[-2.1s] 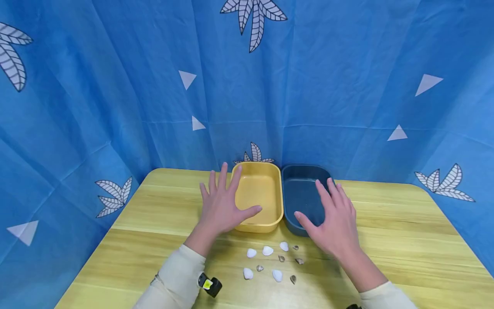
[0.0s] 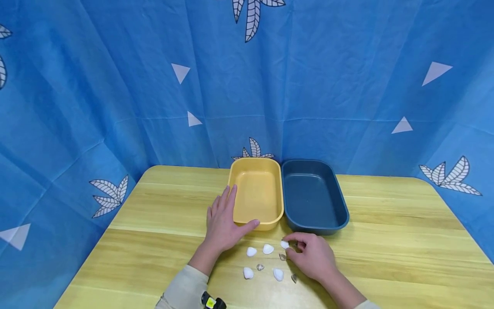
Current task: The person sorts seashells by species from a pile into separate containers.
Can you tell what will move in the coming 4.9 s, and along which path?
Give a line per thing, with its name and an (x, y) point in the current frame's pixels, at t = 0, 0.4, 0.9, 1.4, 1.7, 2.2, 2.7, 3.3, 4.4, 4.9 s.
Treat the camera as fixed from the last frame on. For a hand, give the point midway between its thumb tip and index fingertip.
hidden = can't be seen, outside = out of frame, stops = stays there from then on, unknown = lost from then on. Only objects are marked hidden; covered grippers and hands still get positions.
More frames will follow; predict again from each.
white seashell: (285, 245) (287, 245) (288, 245) (286, 241) (283, 230) (279, 201) (270, 183) (270, 174) (270, 178) (270, 198)
right hand: (286, 244) (285, 246) (287, 246) (285, 241) (282, 232) (278, 202) (269, 183) (270, 174) stops

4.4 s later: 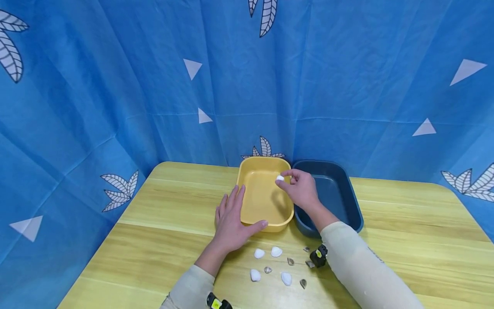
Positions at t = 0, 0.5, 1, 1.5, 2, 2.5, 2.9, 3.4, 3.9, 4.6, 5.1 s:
white seashell: (280, 179) (280, 200) stops
white seashell: (286, 279) (286, 279) (286, 279) (286, 279) (286, 279) (286, 279) (286, 279) (287, 278) (286, 279) (287, 261) (290, 231)
right hand: (280, 178) (280, 177) (282, 176) (282, 193) (286, 218) (289, 248) (287, 272) (290, 278) (288, 279) (289, 263) (293, 234)

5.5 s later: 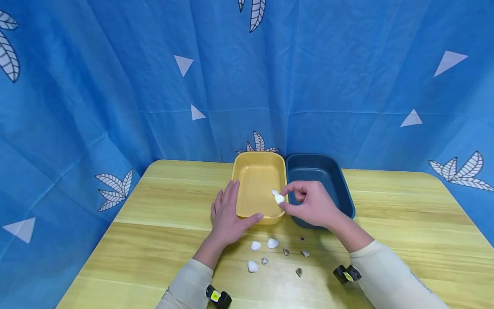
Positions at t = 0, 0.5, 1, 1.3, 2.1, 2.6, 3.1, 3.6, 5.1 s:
white seashell: (279, 198) (270, 177) (267, 172) (265, 171) (264, 175) (266, 186) stops
right hand: (282, 201) (272, 180) (269, 175) (268, 174) (266, 177) (266, 174) (268, 178) (270, 195) (276, 244)

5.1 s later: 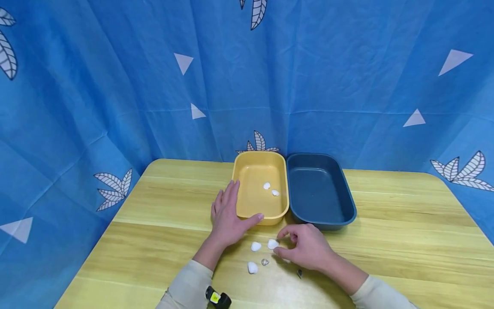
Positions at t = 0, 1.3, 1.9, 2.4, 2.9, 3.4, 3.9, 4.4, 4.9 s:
white seashell: (272, 245) (271, 249) (271, 250) (271, 236) (273, 211) (263, 190) (258, 179) (254, 179) (255, 189)
right hand: (277, 244) (272, 249) (272, 250) (272, 236) (274, 213) (265, 191) (260, 180) stops

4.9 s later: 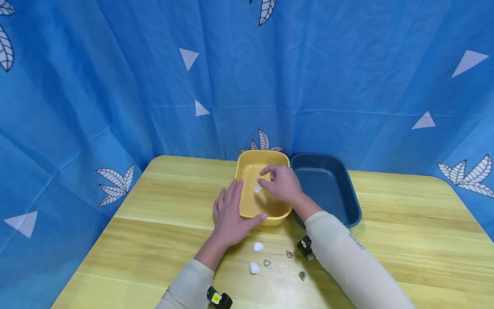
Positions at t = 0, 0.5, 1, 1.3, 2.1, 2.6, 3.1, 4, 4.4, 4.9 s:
white seashell: (258, 246) (258, 246) (258, 246) (258, 246) (258, 246) (258, 248) (255, 251) (259, 250) (263, 250) (278, 217)
right hand: (261, 177) (264, 176) (270, 188) (274, 203) (265, 245) (263, 252) (258, 250) (259, 251) (264, 249) (278, 218)

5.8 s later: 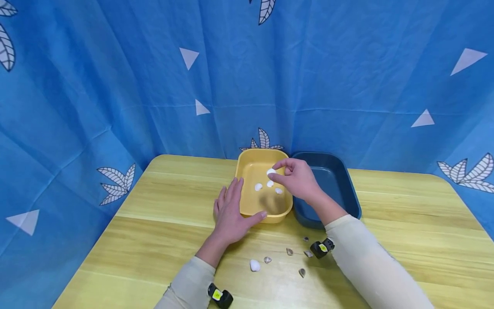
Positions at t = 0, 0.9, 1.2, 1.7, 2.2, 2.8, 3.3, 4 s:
right hand: (272, 172) (270, 175) (271, 173) (275, 184) (272, 217) (257, 256) (252, 266) (255, 269)

